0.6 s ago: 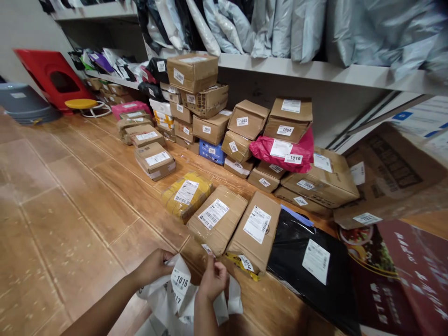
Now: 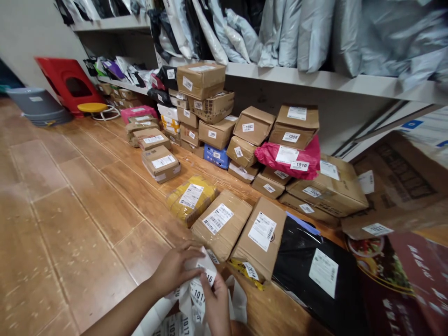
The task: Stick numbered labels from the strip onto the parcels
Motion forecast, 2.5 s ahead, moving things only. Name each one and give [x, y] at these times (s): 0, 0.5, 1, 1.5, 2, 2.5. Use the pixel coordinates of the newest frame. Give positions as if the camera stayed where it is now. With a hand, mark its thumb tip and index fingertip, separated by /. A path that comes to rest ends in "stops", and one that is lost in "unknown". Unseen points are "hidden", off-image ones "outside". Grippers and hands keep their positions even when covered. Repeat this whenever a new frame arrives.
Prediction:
white strip of numbered labels: [193, 303] [195, 305] [176, 292] [166, 278] [171, 281] [176, 284]
white label numbered 1016: [207, 273] [211, 271] [188, 258] [167, 239] [172, 228] [177, 218]
left hand: [202, 268]/[205, 255] [216, 272]/[214, 273] [191, 245]/[184, 258] [176, 246]/[172, 247] unknown
right hand: [203, 273]/[200, 267] [216, 272]/[217, 282] [192, 254]/[195, 251] [177, 237]/[175, 237] unknown

